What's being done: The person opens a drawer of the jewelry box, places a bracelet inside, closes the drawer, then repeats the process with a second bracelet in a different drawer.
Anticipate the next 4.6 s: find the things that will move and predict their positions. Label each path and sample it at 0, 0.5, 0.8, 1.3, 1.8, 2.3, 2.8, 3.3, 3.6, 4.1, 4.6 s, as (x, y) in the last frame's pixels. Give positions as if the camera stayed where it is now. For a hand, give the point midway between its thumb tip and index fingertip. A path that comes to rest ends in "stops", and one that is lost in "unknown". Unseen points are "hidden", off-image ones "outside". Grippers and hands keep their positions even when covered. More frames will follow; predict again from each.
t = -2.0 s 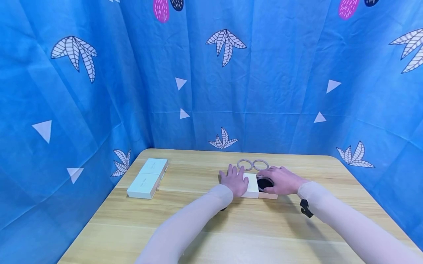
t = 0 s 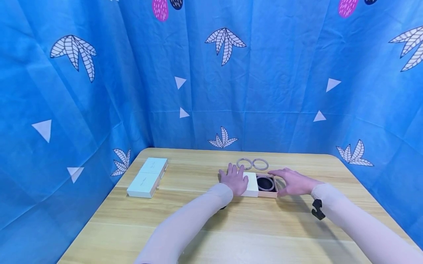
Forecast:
right hand: (271, 185) (271, 184) (271, 184) (269, 183) (267, 183) (265, 183) (264, 183) (261, 182) (261, 182) (259, 182) (257, 183)

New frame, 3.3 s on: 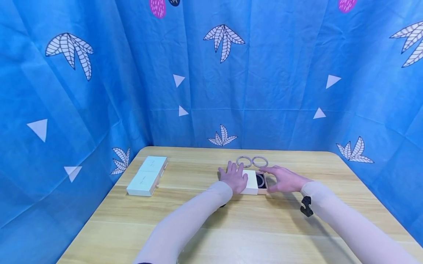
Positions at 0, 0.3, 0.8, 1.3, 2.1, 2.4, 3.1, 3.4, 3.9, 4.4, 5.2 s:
right hand: (261, 181) (260, 181) (258, 181) (257, 181) (253, 179) (252, 179) (252, 179) (252, 178) (253, 176) (249, 178) (248, 180)

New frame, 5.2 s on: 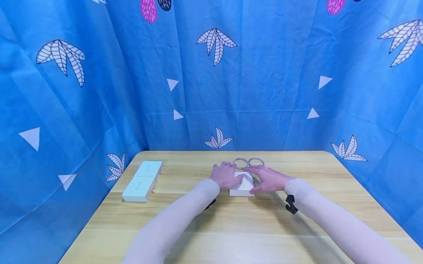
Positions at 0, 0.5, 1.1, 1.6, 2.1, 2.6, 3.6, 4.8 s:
white jewelry box with drawer: (242, 183) (242, 184) (242, 184) (248, 183) (259, 183) (272, 182) (291, 183) (303, 183)
left hand: (237, 171) (237, 178) (235, 180) (242, 180) (253, 179) (266, 178) (285, 181) (296, 181)
right hand: (244, 181) (243, 183) (243, 183) (249, 182) (260, 181) (274, 180) (294, 181) (304, 181)

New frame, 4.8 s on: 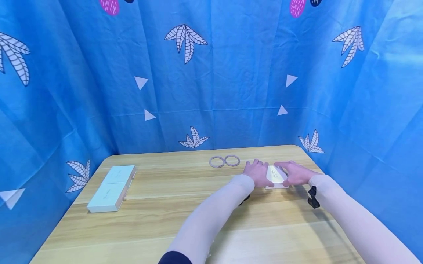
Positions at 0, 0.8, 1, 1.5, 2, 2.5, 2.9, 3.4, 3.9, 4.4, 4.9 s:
left hand: (269, 176) (270, 177) (268, 177) (253, 176) (242, 179) (233, 182) (228, 183) unknown
right hand: (276, 175) (277, 176) (275, 175) (261, 168) (254, 168) (250, 170) (250, 170) (258, 165) (265, 164) stops

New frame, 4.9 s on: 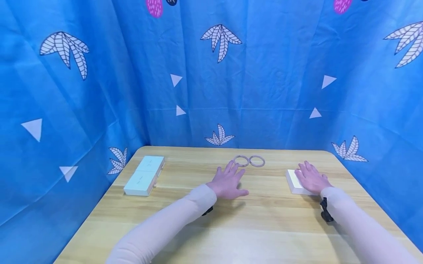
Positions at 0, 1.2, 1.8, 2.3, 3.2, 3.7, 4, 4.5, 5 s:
left hand: (244, 181) (204, 166) (181, 166) (161, 168) (148, 173) (147, 176) (148, 177) unknown

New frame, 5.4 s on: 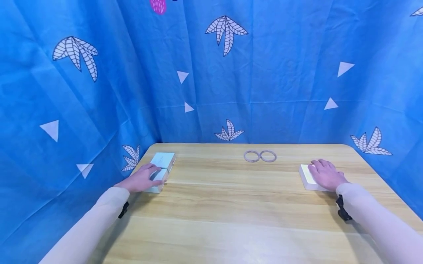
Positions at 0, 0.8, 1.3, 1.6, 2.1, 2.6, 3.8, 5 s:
pale mint jewelry box: (151, 181) (151, 182) (151, 183) (153, 182) (158, 180) (165, 177) (192, 170) (224, 168)
left hand: (159, 176) (155, 182) (155, 182) (156, 181) (159, 178) (168, 174) (195, 167) (225, 166)

